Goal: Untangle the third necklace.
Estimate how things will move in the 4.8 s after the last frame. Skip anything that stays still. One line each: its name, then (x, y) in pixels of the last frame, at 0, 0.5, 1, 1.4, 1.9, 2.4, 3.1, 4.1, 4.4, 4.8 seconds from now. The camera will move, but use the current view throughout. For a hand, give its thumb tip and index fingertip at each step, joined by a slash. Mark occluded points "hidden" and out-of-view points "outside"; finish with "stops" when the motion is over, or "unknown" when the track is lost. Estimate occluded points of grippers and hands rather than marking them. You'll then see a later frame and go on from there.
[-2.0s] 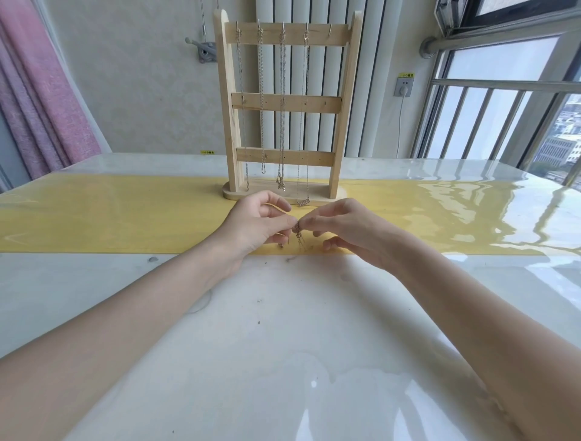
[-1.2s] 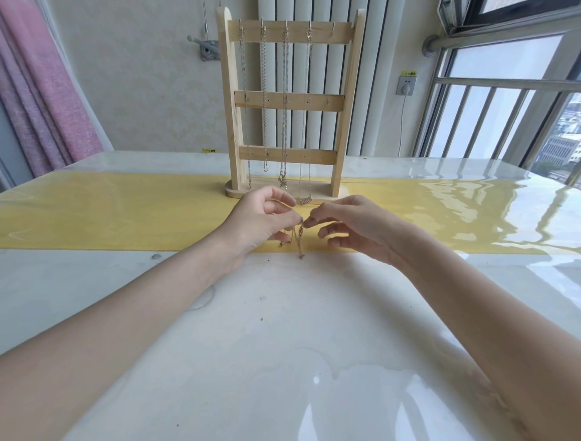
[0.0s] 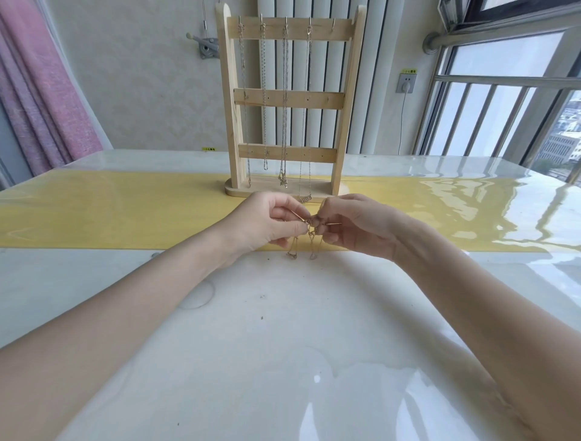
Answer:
thin gold chain necklace: (309, 233) (309, 232) (309, 230) (301, 236) (301, 243) (302, 238) (293, 224) (302, 223) stops
left hand: (308, 228)/(310, 219) (304, 218)/(307, 220) (304, 219)/(297, 216) (306, 222)/(307, 224) (298, 228)/(293, 225) (302, 221)/(297, 214) (293, 204)/(285, 194) (299, 208)/(299, 208) (297, 207)/(299, 208) (288, 211)/(290, 212)
right hand: (314, 220)/(323, 219) (309, 219)/(309, 211) (298, 218)/(304, 224) (303, 222)/(306, 230) (301, 232)/(305, 240) (300, 228)/(307, 235) (316, 198)/(319, 202) (303, 236)/(294, 220) (302, 227)/(301, 231) (310, 213)/(310, 219)

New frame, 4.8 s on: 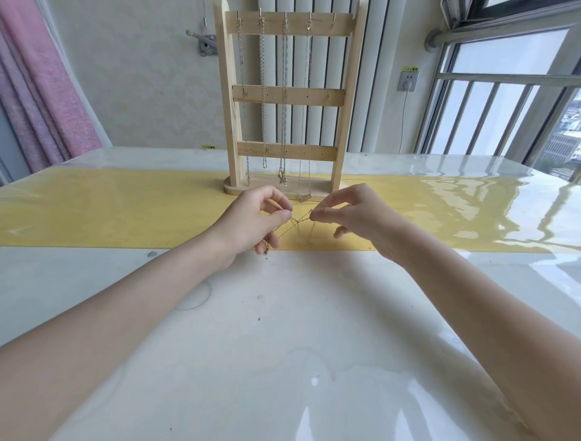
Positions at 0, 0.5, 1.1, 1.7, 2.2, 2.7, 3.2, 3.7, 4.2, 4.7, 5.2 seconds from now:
left hand: (287, 210)/(289, 211) (291, 217)/(295, 219) (290, 208)/(290, 210) (292, 202)/(294, 206) (295, 208)/(298, 213) (284, 211)/(283, 216) (295, 211)/(293, 213) (296, 219)/(291, 221) (283, 208)/(278, 206) (269, 194)/(270, 195) (291, 196)/(289, 199)
right hand: (308, 212)/(309, 218) (315, 202)/(311, 208) (315, 197)/(319, 196) (306, 207)/(303, 206) (302, 214)/(306, 214) (306, 232)/(306, 232) (313, 205)/(313, 218) (308, 210)/(306, 222) (306, 215)/(312, 224) (342, 197)/(342, 200) (309, 202)/(302, 207)

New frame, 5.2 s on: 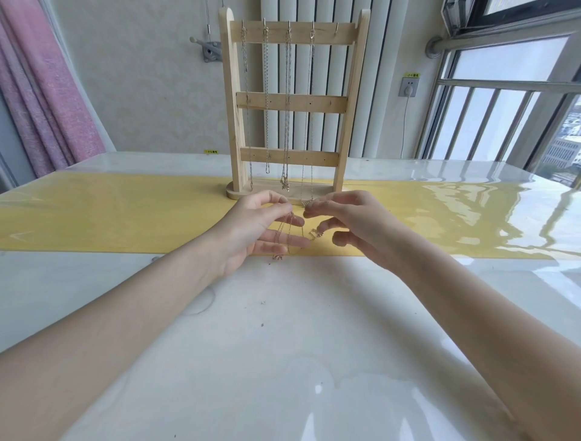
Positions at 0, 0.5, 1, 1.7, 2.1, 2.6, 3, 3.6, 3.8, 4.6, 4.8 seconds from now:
thin gold chain necklace: (300, 229) (302, 226) (301, 223) (307, 231) (293, 238) (300, 236) (302, 236) (300, 239) stops
left hand: (295, 202)/(292, 205) (297, 210)/(297, 212) (291, 199)/(291, 200) (295, 213)/(295, 226) (294, 197)/(279, 222) (298, 192)/(279, 218) (291, 194)/(291, 204) (298, 217)/(300, 219) (300, 216)/(300, 218) (301, 225)/(301, 229) (298, 227)/(300, 230)
right hand: (312, 208)/(305, 213) (307, 218)/(308, 223) (305, 222)/(310, 225) (336, 185)/(338, 192) (310, 220)/(303, 223) (295, 218)/(292, 223) (298, 213)/(301, 219) (303, 213)/(301, 226) (303, 214)/(303, 218) (300, 232)/(300, 226) (296, 232)/(295, 227)

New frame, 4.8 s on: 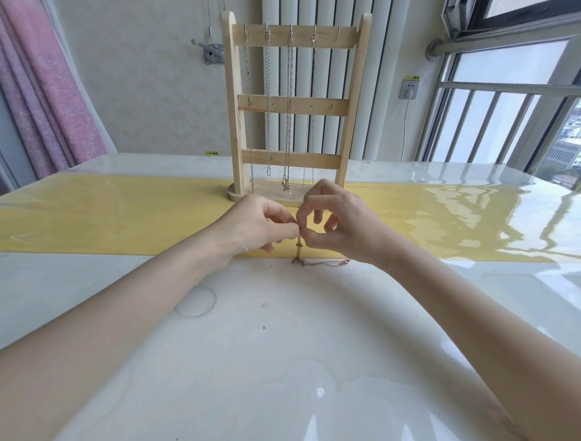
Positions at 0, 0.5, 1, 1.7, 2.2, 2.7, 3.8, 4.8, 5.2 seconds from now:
thin gold chain necklace: (300, 245) (296, 245) (305, 238) (306, 241) (303, 243) (302, 245) (304, 235) (297, 227) (307, 218)
left hand: (299, 230)/(302, 233) (298, 221)/(293, 224) (302, 217)/(290, 218) (294, 219)/(296, 220) (306, 224)/(302, 224) (302, 231)/(296, 232) (304, 213)/(310, 208) (278, 199)/(272, 196) (271, 200)/(267, 192)
right hand: (298, 235)/(297, 230) (297, 229)/(301, 231) (310, 208)/(326, 206) (302, 214)/(309, 203) (307, 212)/(313, 201) (309, 221)/(306, 209) (324, 198)/(333, 205) (316, 219)/(319, 222) (323, 184)/(330, 189)

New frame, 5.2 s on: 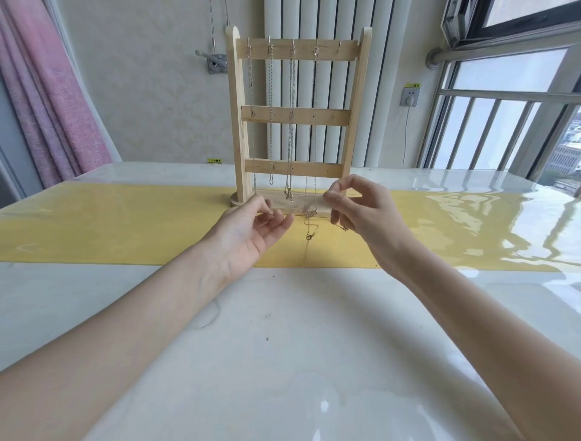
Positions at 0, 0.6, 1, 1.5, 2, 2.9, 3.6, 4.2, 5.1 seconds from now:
left hand: (274, 210)/(270, 202) (298, 219)/(300, 208) (294, 245)/(305, 226) (311, 237)/(313, 232) (308, 233)/(307, 236) (293, 217)/(291, 220) (292, 204)/(292, 210) (303, 219)/(304, 224) (298, 219)/(292, 222)
right hand: (326, 194)/(332, 199) (338, 194)/(348, 194) (327, 204)/(339, 207) (326, 199)/(343, 209) (327, 208)/(323, 230) (320, 203)/(319, 238) (307, 208)/(303, 202) (317, 210)/(311, 217) (314, 210)/(311, 224)

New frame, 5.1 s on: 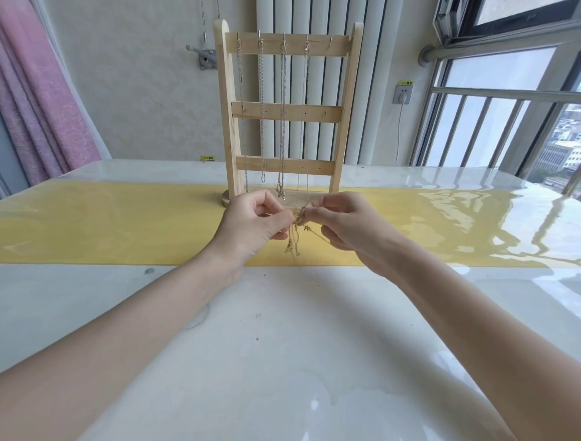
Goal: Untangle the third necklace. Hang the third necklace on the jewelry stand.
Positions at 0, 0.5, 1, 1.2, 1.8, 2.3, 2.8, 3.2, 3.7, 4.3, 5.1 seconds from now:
thin gold chain necklace: (298, 232) (296, 236) (300, 233) (303, 238) (306, 224) (315, 221) (327, 203) (313, 179) (308, 182) (325, 111) (316, 123)
left hand: (289, 217)/(283, 220) (292, 225)/(285, 212) (293, 232)/(286, 217) (297, 240)/(300, 230) (289, 228)/(289, 232) (289, 233)/(300, 248) (284, 208)/(300, 215) (266, 106)/(281, 114) (338, 91)/(340, 101) (322, 36)/(326, 59) (317, 76)/(320, 83)
right hand: (306, 208)/(303, 223) (308, 216)/(306, 226) (314, 218)/(313, 221) (309, 221)/(307, 226) (333, 205)/(331, 210) (347, 178)/(330, 174) (371, 158)/(361, 167) (360, 201)/(356, 208) (329, 103)/(316, 100) (336, 23)/(333, 28) (341, 78)/(334, 81)

